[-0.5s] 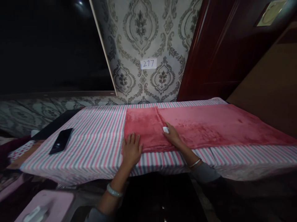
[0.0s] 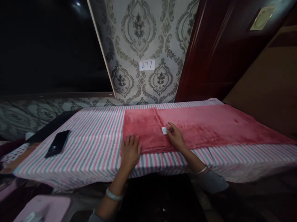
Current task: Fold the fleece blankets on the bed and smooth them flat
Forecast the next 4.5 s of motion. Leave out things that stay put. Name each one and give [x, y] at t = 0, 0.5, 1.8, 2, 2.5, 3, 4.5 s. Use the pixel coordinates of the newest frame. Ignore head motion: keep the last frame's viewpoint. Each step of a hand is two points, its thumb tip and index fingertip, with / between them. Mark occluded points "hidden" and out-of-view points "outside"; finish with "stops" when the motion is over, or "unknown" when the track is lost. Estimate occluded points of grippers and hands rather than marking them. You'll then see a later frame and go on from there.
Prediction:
pink fleece blanket: [193, 127] [191, 127] [192, 127] [192, 128] [191, 128] [188, 129] [187, 128]
left hand: [140, 145]/[138, 137] [140, 145]/[138, 137] [144, 145]/[147, 135] [162, 141]/[162, 132] [160, 140]/[162, 131] [160, 141]/[160, 130] [137, 117]/[134, 113]
right hand: [167, 131]/[167, 123] [166, 130]/[164, 124] [155, 149]/[154, 136] [156, 149]/[155, 134] [157, 123]/[153, 118] [149, 116]/[148, 111] [150, 120]/[152, 116]

